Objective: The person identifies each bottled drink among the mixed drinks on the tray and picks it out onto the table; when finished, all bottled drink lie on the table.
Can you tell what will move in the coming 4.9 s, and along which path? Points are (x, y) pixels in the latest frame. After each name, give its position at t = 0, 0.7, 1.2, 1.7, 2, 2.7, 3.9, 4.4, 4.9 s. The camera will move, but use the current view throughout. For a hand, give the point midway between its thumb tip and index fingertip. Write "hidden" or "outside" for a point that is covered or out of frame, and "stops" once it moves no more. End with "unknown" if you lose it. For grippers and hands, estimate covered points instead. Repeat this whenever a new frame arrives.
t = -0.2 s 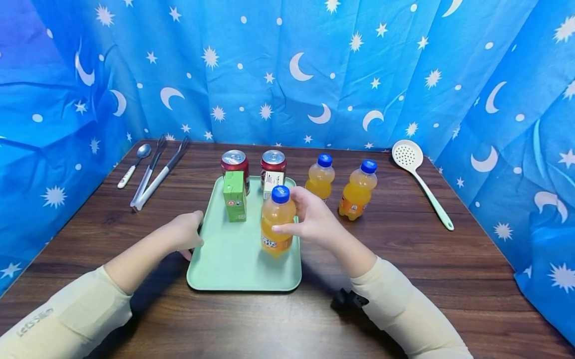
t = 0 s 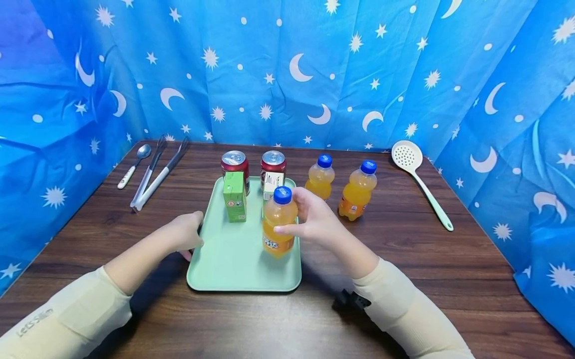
orange soda bottle with blue cap: (279, 224) (288, 222) (293, 222) (302, 223) (306, 223) (319, 226) (325, 231) (325, 231) hidden
right hand: (281, 211) (289, 211) (295, 211) (303, 210) (308, 210) (321, 214) (329, 220) (330, 221) unknown

